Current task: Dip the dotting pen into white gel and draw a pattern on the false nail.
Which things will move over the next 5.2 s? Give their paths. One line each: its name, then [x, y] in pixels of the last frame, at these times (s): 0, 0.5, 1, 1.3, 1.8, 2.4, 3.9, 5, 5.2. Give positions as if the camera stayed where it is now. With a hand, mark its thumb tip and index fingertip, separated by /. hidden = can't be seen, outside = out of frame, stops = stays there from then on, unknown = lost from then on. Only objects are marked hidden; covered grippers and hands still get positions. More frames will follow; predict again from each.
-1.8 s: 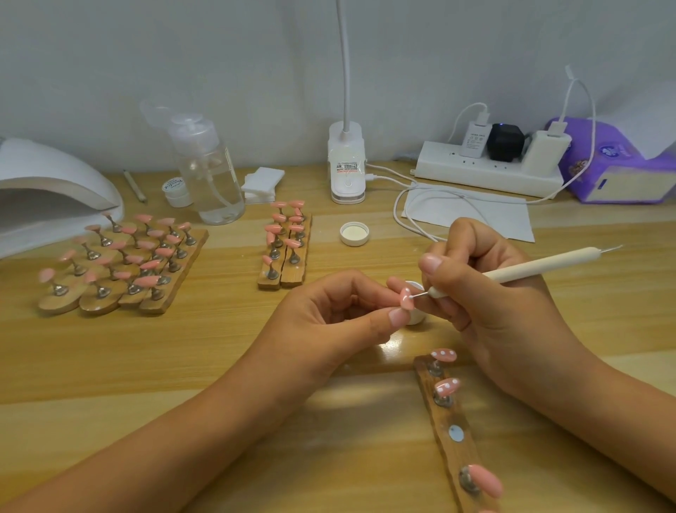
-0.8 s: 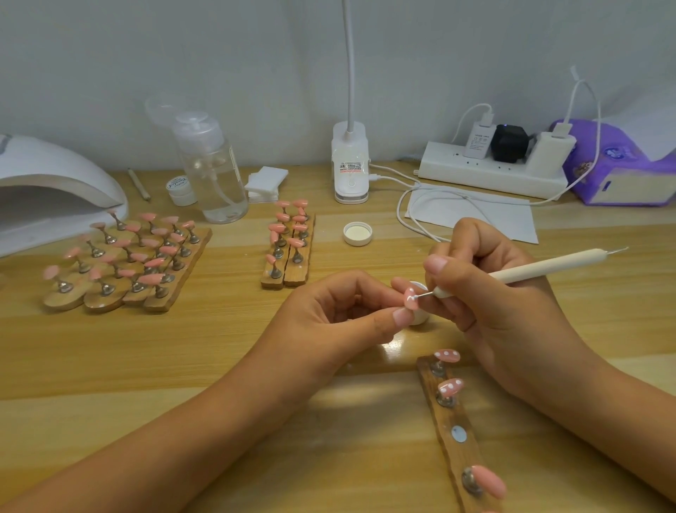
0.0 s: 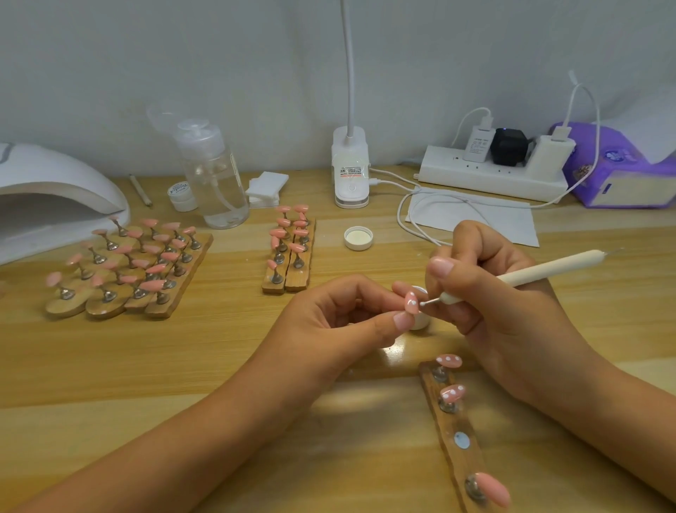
cream dotting pen: [521, 277] [530, 228] [462, 240] [457, 243] [461, 239] [542, 272] [518, 279] stops
pink false nail on metal stand: [411, 304] [404, 293] [396, 286] [399, 289] [400, 291] [405, 296] stops
left hand: [416, 328]/[420, 319] [406, 316]/[415, 309] [398, 301]/[407, 296] [401, 306]/[410, 295] [407, 306]/[412, 294] [410, 316]/[416, 309] [411, 322]/[416, 317] stops
right hand: [420, 276]/[470, 289] [464, 216]/[455, 211] [422, 255]/[423, 273] [416, 259]/[414, 276] [413, 254]/[417, 271] [452, 257]/[479, 260] [431, 271]/[467, 289] [431, 270]/[463, 289] [439, 271]/[476, 290]

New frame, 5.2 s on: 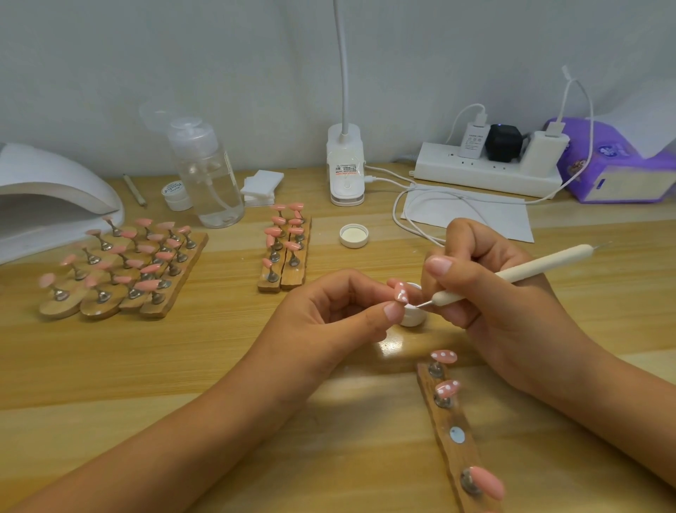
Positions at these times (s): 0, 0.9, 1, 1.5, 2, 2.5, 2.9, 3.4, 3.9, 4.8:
cream dotting pen: [512, 275] [534, 243] [535, 242] [535, 243] [507, 213] [480, 220] [451, 231] [450, 233] [519, 211] [519, 260]
pink false nail on metal stand: [401, 294] [461, 417] [471, 444] [471, 433] [477, 438] stops
pink false nail on metal stand: [485, 481] [485, 481] [485, 481] [485, 481] [487, 482] [497, 510] [432, 324] [421, 314] [412, 320] [412, 313]
wooden nail holder strip: [455, 434] [455, 434] [455, 434] [455, 434] [455, 434] [473, 451] [466, 449] stops
left hand: [402, 318]/[406, 314] [459, 404]/[447, 405] [471, 418]/[450, 422] [462, 423]/[442, 429] [478, 481]/[482, 459] [482, 473]/[491, 466] [435, 349]/[450, 340] [421, 336]/[439, 333] [405, 329]/[427, 343] [427, 328]/[415, 312]
right hand: [433, 267]/[470, 285] [458, 212]/[489, 243] [457, 212]/[488, 243] [464, 201]/[479, 235] [448, 210]/[429, 208] [431, 229]/[414, 246] [411, 250]/[407, 270] [407, 249]/[407, 270] [440, 225]/[466, 221] [427, 250]/[466, 274]

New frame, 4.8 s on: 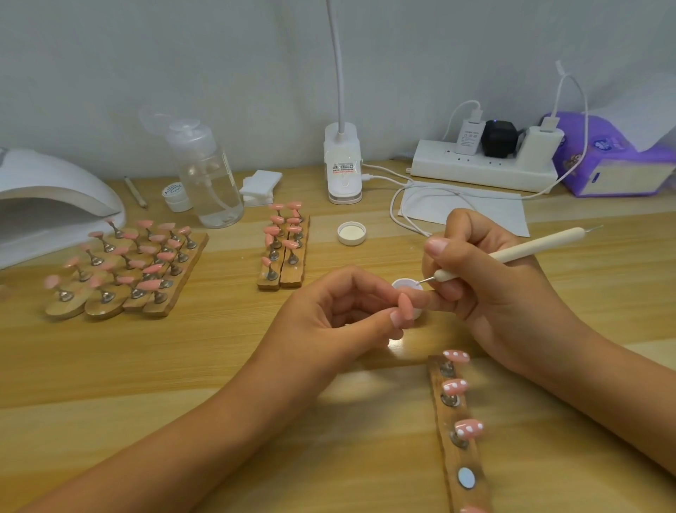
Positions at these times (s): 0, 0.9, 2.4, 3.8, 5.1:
cream dotting pen: [509, 254] [500, 258] [498, 260] [442, 226] [506, 248]
left hand: [420, 322]/[409, 306] [418, 325]/[405, 320] [412, 324]/[408, 320] stops
right hand: [421, 246]/[459, 268] [414, 255]/[447, 273] [411, 260]/[444, 275] [405, 253]/[408, 258] [427, 238]/[467, 257]

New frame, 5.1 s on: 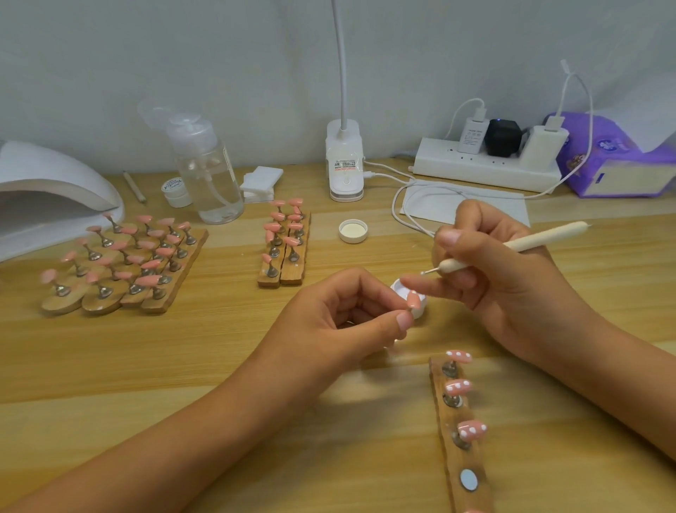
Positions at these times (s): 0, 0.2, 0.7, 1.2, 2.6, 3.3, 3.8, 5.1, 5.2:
cream dotting pen: [512, 246] [502, 252] [500, 255] [498, 257] [500, 254] [450, 220] [435, 228] [501, 251] [502, 253]
pink false nail on metal stand: [414, 301] [415, 305] [412, 304] [412, 304] [415, 306] [424, 319] [424, 316] [411, 299] [411, 299]
left hand: [413, 326]/[413, 320] [414, 326]/[413, 317] [414, 329]/[410, 322] [414, 328]/[414, 323] [414, 330]/[413, 324] [422, 338]/[422, 331] [422, 341]/[432, 328] [412, 323]/[415, 317] [411, 322]/[416, 316]
right hand: [431, 236]/[472, 256] [425, 245]/[465, 265] [425, 254]/[462, 268] [423, 257]/[461, 270] [426, 247]/[463, 267] [409, 252]/[408, 260] [405, 263]/[399, 269] [430, 240]/[472, 265] [430, 246]/[471, 267]

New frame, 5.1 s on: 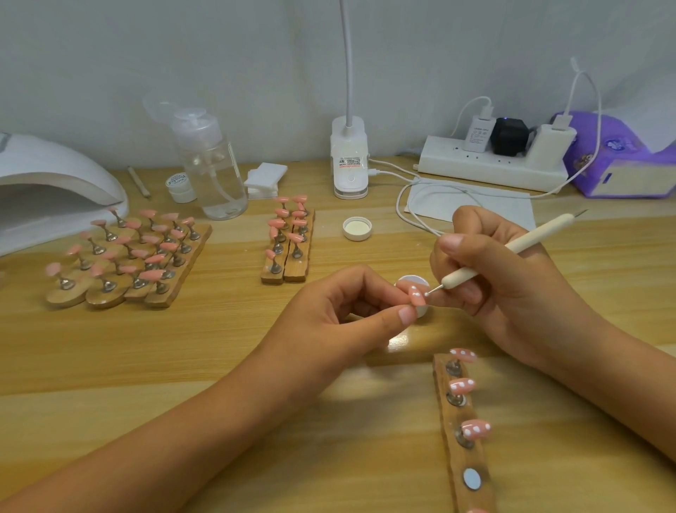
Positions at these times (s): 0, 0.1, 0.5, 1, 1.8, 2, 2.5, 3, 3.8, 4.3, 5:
cream dotting pen: [508, 250] [509, 251] [506, 255] [506, 254] [507, 255] [508, 255] [507, 255] [510, 259] [530, 229] [529, 231] [506, 216]
pink false nail on metal stand: [416, 296] [416, 297] [415, 298] [415, 297] [414, 297] [415, 297] [414, 297] [417, 301] [459, 429] [500, 475] [500, 483]
left hand: [416, 320]/[420, 314] [416, 319]/[421, 314] [419, 321]/[420, 316] [418, 317]/[421, 315] [417, 320]/[419, 317] [417, 321]/[419, 316] [418, 321]/[419, 316] [425, 319]/[416, 319] [453, 433]/[443, 425] [481, 446]/[455, 448] outside
right hand: [436, 238]/[478, 263] [436, 244]/[478, 265] [434, 251]/[473, 267] [433, 249]/[473, 267] [435, 250]/[475, 268] [429, 252]/[473, 268] [434, 251]/[476, 266] [438, 254]/[477, 275] [460, 207]/[491, 231] [456, 210]/[490, 235] [450, 205]/[430, 206]

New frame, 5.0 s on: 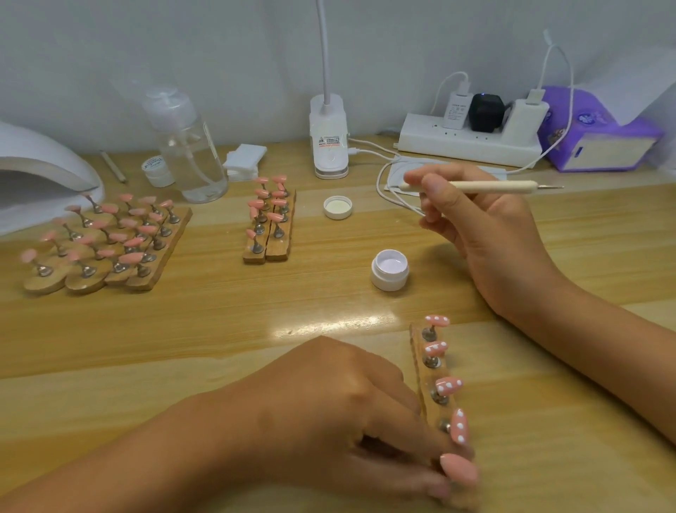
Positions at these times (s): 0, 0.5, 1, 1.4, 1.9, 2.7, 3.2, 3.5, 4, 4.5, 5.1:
cream dotting pen: [475, 187] [438, 194] [420, 204] [465, 173] [501, 216] [485, 223] stops
pink false nail on metal stand: [458, 470] [458, 362] [341, 221] [349, 228] [382, 258] [392, 271] stops
left hand: [382, 491]/[384, 482] [425, 340]/[448, 334] [348, 243]/[349, 235] [349, 242]/[363, 232] [379, 268]/[393, 263] [391, 283]/[398, 277] stops
right hand: [422, 178]/[404, 180] [400, 207]/[397, 237] [382, 225]/[380, 245] [425, 180]/[415, 199] [418, 202]/[444, 209] [405, 225]/[440, 234] [403, 227]/[438, 233] [405, 223]/[441, 233] [403, 225]/[434, 235] stops

